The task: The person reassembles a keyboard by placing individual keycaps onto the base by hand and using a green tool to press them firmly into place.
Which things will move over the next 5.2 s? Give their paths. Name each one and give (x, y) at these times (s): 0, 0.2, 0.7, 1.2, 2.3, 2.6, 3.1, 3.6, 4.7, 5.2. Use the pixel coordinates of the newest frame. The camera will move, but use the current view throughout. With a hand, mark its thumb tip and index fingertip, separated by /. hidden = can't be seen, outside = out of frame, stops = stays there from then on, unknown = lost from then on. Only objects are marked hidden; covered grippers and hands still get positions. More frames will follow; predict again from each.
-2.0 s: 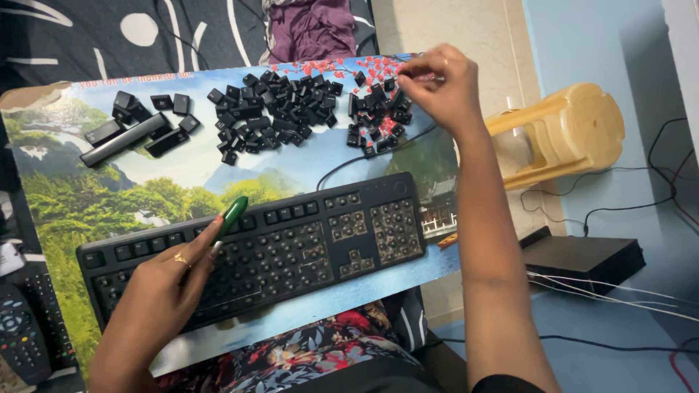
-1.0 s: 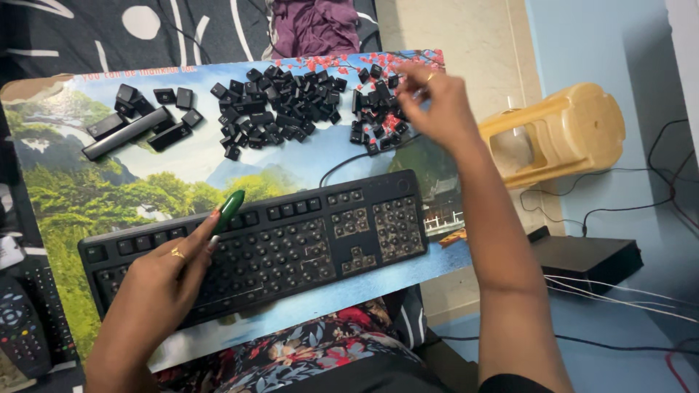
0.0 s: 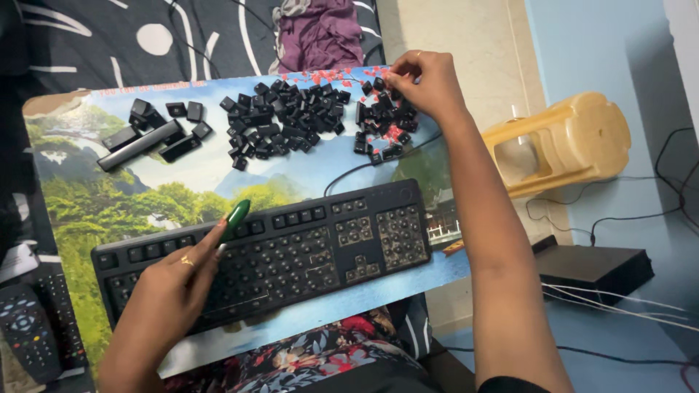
small heap of black keycaps: (384, 116) (384, 116) (384, 116) (384, 116) (388, 111) (392, 107) (389, 102) (393, 100) (389, 95) (389, 95)
left hand: (218, 261)/(222, 220) (212, 261)/(215, 219) (220, 259)/(225, 217) (213, 263)/(217, 221) (210, 262)/(216, 219) (208, 263)/(209, 219) (210, 263)/(212, 219) (207, 262)/(210, 219) (202, 263)/(204, 220) (202, 266)/(205, 222)
right hand: (389, 74)/(394, 71) (393, 74)/(402, 69) (377, 134)/(384, 124) (419, 68)/(420, 61) (378, 163)/(415, 110) (382, 151)/(419, 110) (383, 128)/(418, 95) (347, 149)/(385, 123) (418, 128)/(442, 104) (410, 118)/(426, 94)

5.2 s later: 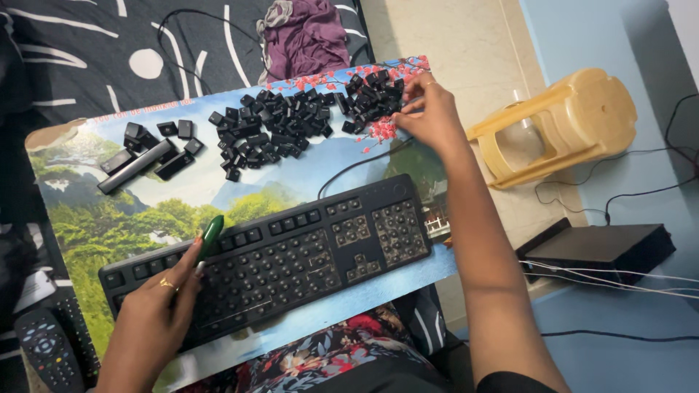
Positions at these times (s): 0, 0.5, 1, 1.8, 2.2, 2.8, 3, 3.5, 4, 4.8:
green-handled paintbrush: (202, 253) (215, 255) (216, 251) (317, 267) (294, 263) (251, 273) (245, 272) (244, 283) stops
left hand: (197, 282)/(196, 239) (212, 277)/(213, 233) (217, 273)/(212, 230) (295, 285)/(295, 249) (302, 276)/(287, 226) (261, 255)/(232, 218) (247, 247)/(222, 218) (224, 237)/(204, 211) (225, 236)/(210, 211) (224, 233)/(211, 211)
right hand: (394, 118)/(408, 93) (379, 213)/(385, 200) (301, 229)/(291, 207) (334, 239)/(311, 227) (306, 249)/(297, 231) (353, 209)/(339, 208) (331, 213)/(323, 206) (300, 229)/(300, 212) (296, 219)/(306, 213) (312, 230)/(314, 223)

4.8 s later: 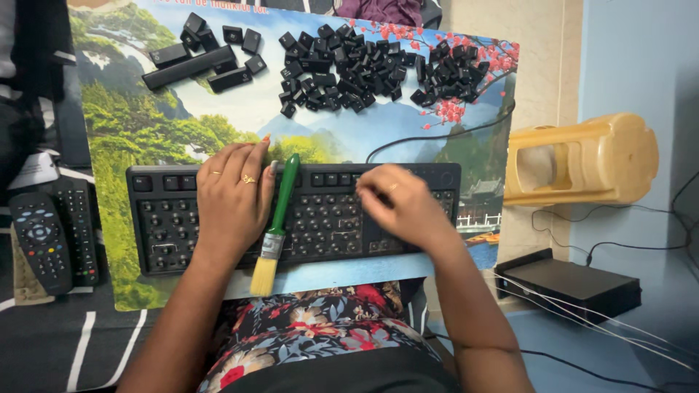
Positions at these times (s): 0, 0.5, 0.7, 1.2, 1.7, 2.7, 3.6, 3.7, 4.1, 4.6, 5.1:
black keyboard: (295, 216) (295, 216) (295, 216) (295, 216) (295, 216) (363, 199) stops
left hand: (270, 169)/(264, 142) (177, 163)/(167, 137) (60, 170)/(23, 143) (106, 203)/(90, 178) (108, 176)/(83, 137) (217, 176)/(235, 147) (239, 176)/(252, 152) (236, 174)/(249, 152) (233, 173)/(247, 160) stops
right hand: (361, 193)/(365, 186) (402, 117)/(400, 100) (410, 121)/(408, 106) (397, 129)/(397, 118) (337, 191)/(345, 171) (397, 153)/(405, 147) (390, 132)/(408, 156) (396, 145)/(407, 161) (395, 168)/(395, 150) (379, 162)/(392, 151) (380, 152)/(391, 157)

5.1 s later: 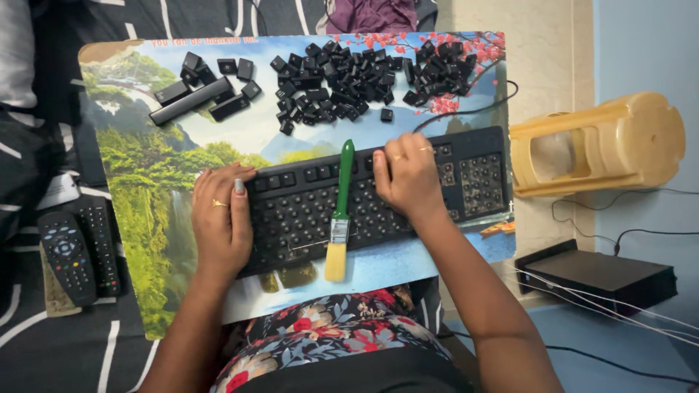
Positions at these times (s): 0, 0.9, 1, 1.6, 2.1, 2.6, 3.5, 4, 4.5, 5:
small black keycap: hidden hidden hidden hidden hidden (376, 160) (373, 120) stops
small black keycap: hidden hidden hidden hidden hidden hidden hidden hidden (360, 156) (376, 136)
right hand: (378, 155)/(389, 158) (408, 115)/(406, 106) (413, 114)/(410, 104) (375, 162)/(379, 153) (376, 164)/(382, 158) (370, 164)/(380, 164) (380, 142)/(378, 129) (361, 153)/(371, 162) (349, 157)/(367, 169) (382, 135)/(384, 128)

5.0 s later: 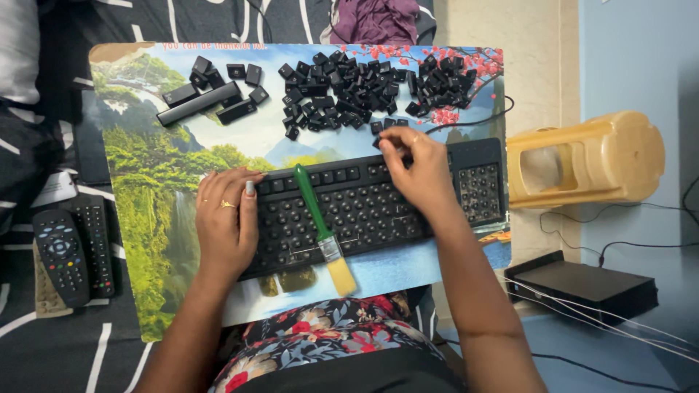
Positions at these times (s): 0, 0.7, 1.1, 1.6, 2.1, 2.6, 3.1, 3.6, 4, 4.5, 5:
small black keycap: (378, 142) (364, 134) stops
small black keycap: hidden hidden hidden hidden hidden hidden hidden hidden (343, 175) (335, 167) (341, 133)
right hand: (383, 141)/(385, 135) (378, 136)/(375, 129) (341, 187)/(348, 166) (335, 173)/(344, 166) (327, 150)/(342, 162) (330, 146)/(344, 159) (315, 128)/(340, 130) (331, 181)/(340, 164) (329, 174)/(341, 164) (334, 168)/(338, 161) (337, 136)/(338, 127)

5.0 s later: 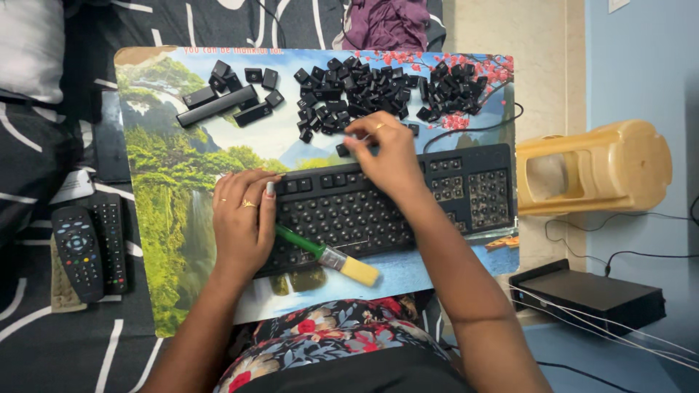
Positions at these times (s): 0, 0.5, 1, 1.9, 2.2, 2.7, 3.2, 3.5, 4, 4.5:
green-handled paintbrush: (321, 252) (321, 252) (321, 252) (321, 252) (321, 252) (321, 252) (321, 252) (323, 252) (430, 184) (411, 168)
left hand: (269, 190)/(276, 180) (267, 190)/(274, 179) (270, 190)/(276, 179) (268, 191)/(274, 179) (270, 190)/(275, 179) (270, 190)/(276, 178) (273, 190)/(277, 177) (275, 190)/(278, 174) (324, 214)/(334, 180) (322, 217)/(334, 184)
right hand: (349, 140)/(351, 131) (360, 144)/(360, 136) (326, 190)/(337, 175) (343, 139)/(345, 132) (357, 153)/(360, 150) (327, 182)/(348, 177) (321, 177)/(349, 173) (304, 265)/(308, 226) (392, 196)/(389, 185) (379, 183)/(384, 180)

